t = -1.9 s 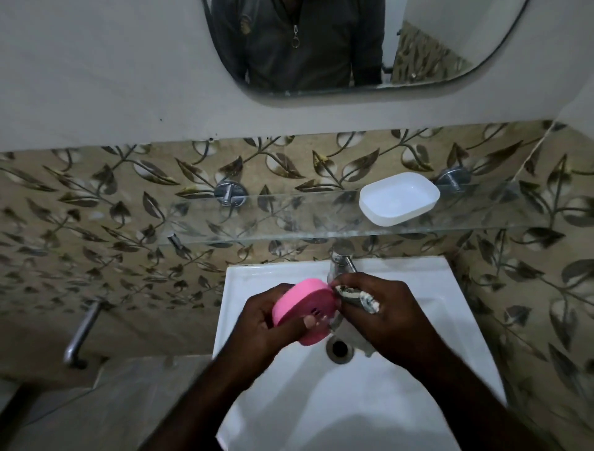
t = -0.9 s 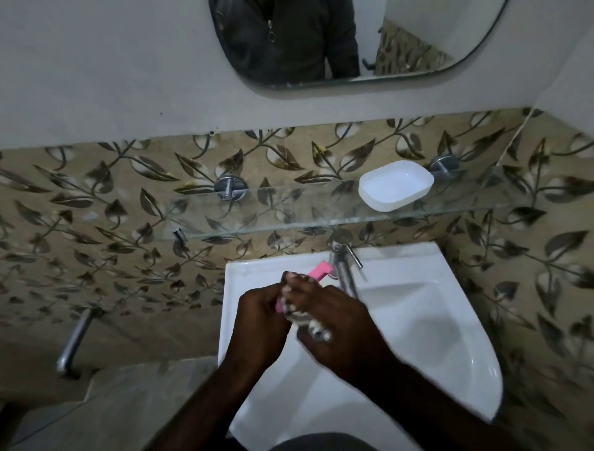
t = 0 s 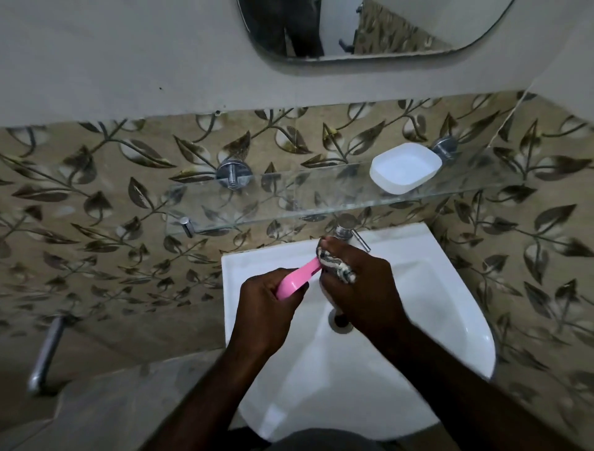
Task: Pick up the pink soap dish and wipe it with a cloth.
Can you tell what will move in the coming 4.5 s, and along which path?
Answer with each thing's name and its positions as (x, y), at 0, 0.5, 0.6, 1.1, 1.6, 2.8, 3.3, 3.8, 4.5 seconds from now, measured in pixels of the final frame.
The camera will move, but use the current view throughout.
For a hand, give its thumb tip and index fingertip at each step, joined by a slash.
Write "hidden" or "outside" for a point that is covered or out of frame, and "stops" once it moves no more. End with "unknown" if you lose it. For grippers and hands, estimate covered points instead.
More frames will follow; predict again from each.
pink soap dish: (303, 276) (330, 262) (329, 265) (323, 275) (312, 287) (298, 277) (331, 273) (342, 289) (327, 291)
checkered cloth: (335, 266) (362, 272) (367, 276) (365, 273) (348, 286) (361, 318) (362, 274) (368, 273) (385, 290)
left hand: (305, 281)/(308, 284) (327, 274)/(333, 265) (327, 279)/(328, 272) (317, 284)/(322, 293) (311, 289)/(316, 301) (309, 276)/(295, 259) (339, 273)/(333, 247) (354, 285)/(347, 253) (330, 286)/(312, 255)
right hand: (324, 275)/(319, 244) (347, 254)/(339, 243) (351, 260)/(343, 245) (350, 277)/(341, 250) (343, 300)/(326, 266) (340, 308)/(332, 300) (346, 275)/(341, 253) (354, 251)/(360, 262) (363, 271)/(356, 267)

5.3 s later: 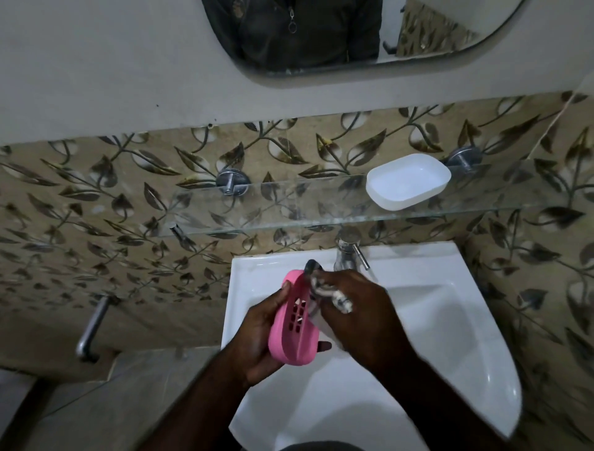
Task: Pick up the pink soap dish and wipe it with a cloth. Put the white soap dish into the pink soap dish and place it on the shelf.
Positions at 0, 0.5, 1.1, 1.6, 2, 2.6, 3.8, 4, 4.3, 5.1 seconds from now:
pink soap dish: (296, 317) (298, 266) (273, 229) (295, 196) (297, 190) (333, 224) (272, 231) (241, 227) (268, 218) (279, 212)
white soap dish lid: (408, 181) (408, 181) (408, 181) (409, 178) (426, 178) (358, 216) (291, 219) (260, 209) (268, 199) (273, 193)
checkered cloth: (326, 292) (334, 284) (324, 165) (323, 161) (323, 161) (323, 161) (323, 161) (323, 161) (323, 161) (329, 183)
left hand: (295, 283)/(321, 285) (291, 243)/(320, 247) (246, 197)/(290, 193) (261, 158)/(309, 157) (277, 143)/(319, 151) (346, 178)/(373, 184) (252, 177)/(294, 182) (228, 169)/(262, 177) (237, 182)/(245, 179) (270, 175)/(270, 159)
right hand: (319, 299)/(312, 275) (330, 265)/(322, 254) (337, 184)/(338, 157) (354, 221)/(368, 178) (406, 183)/(391, 145) (390, 155)/(376, 145) (259, 215)/(288, 155) (232, 251)/(250, 173) (239, 225)/(248, 172) (334, 185)/(361, 181)

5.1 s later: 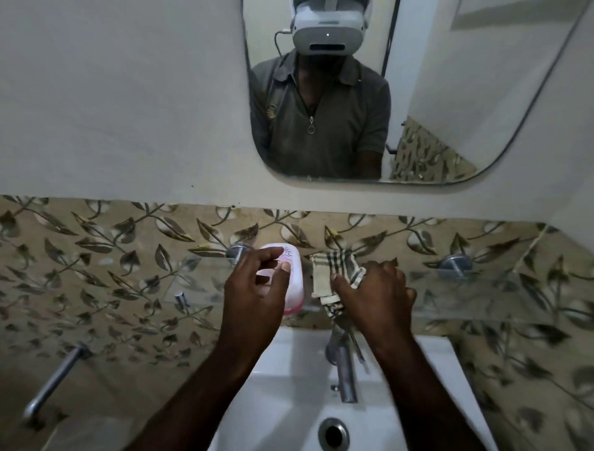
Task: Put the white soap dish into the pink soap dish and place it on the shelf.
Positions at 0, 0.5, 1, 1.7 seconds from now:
checkered cloth: (336, 281) (411, 337) (433, 397) (441, 356)
left hand: (283, 264)/(285, 251) (381, 321)/(384, 313) (411, 390)/(403, 368) (439, 377)/(436, 347)
right hand: (338, 275)/(363, 273) (403, 312)/(404, 295) (439, 371)/(443, 358) (454, 360)/(460, 349)

